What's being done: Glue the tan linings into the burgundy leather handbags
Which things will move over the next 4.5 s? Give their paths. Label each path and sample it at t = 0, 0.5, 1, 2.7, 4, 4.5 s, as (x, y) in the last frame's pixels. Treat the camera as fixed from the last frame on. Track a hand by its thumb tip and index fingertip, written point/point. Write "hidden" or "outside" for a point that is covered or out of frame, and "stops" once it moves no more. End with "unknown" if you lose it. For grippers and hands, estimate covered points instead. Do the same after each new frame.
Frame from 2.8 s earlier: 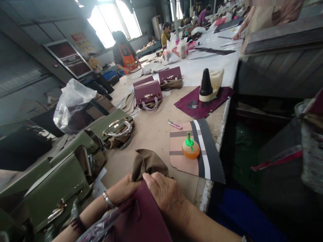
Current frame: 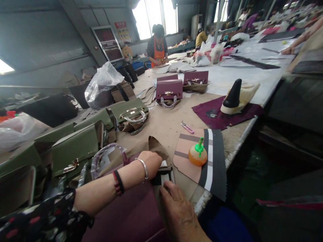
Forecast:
burgundy leather handbag with tan lining: (129, 205) (137, 191) (147, 176) (152, 183) (154, 184) (156, 184)
amber glue bottle with green nozzle: (198, 155) (198, 155) (200, 155) hidden (231, 163) (238, 172)
right hand: (168, 197)/(160, 188) (195, 175)/(197, 166) (196, 159)/(205, 149) unknown

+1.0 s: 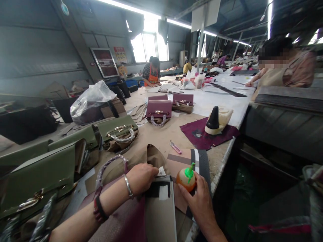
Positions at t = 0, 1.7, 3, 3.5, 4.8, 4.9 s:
burgundy leather handbag with tan lining: (129, 210) (134, 218) (137, 220) (139, 219) (137, 222) (137, 222)
amber glue bottle with green nozzle: (187, 179) hidden (214, 189) (221, 198) (218, 197) (218, 197)
left hand: (152, 178)/(153, 183) (165, 180)/(165, 180) stops

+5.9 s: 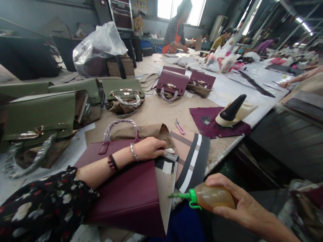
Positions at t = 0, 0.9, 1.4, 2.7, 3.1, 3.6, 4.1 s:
burgundy leather handbag with tan lining: (129, 178) (128, 180) (127, 179) (93, 161) (90, 161) (83, 171) (50, 209)
amber glue bottle with green nozzle: (213, 198) (214, 221) (213, 226) (207, 191) (204, 186) (197, 189) (201, 197)
left hand: (165, 153)/(161, 154) (168, 159)/(168, 156) (167, 155)/(165, 156) (154, 154)/(157, 149) (156, 155)/(157, 148) (155, 163)/(157, 154) (139, 198)/(151, 181)
right hand: (213, 204)/(207, 186) (215, 231)/(207, 206) (213, 237)/(204, 213) (203, 198)/(205, 179) (200, 193)/(202, 175) (193, 193)/(194, 177) (196, 202)/(196, 183)

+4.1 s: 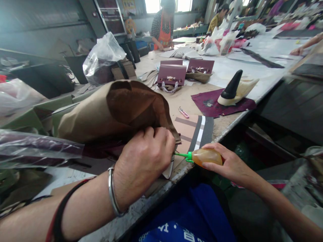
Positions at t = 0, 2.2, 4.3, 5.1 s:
burgundy leather handbag with tan lining: (111, 148) hidden (108, 186) (115, 188)
amber glue bottle with green nozzle: (206, 158) (193, 172) hidden (186, 159)
right hand: (202, 162)/(202, 150) (192, 178)/(188, 165) unknown

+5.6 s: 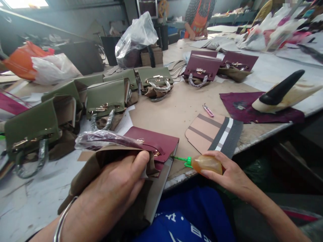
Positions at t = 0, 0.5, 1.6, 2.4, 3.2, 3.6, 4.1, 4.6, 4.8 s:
burgundy leather handbag with tan lining: (141, 165) (141, 165) (141, 165) (141, 163) (143, 155) (142, 156) stops
amber glue bottle with green nozzle: (206, 165) (204, 170) (202, 176) (202, 183) (199, 192) (203, 183) (198, 208) (199, 200) (197, 209)
left hand: (135, 172)/(147, 169) (133, 173)/(147, 169) (134, 172)/(148, 169) (137, 168)/(149, 165) (144, 157)/(154, 151) (144, 156)/(153, 150) (145, 158)/(154, 149) (143, 157)/(152, 151) (143, 158)/(153, 151)
right hand: (203, 169)/(202, 156) (201, 175)/(199, 161) (200, 181)/(198, 166) (200, 190)/(197, 175) (198, 198)/(194, 180) (200, 188)/(197, 172) (197, 214)/(191, 194) (197, 210)/(192, 190) (197, 214)/(190, 194)

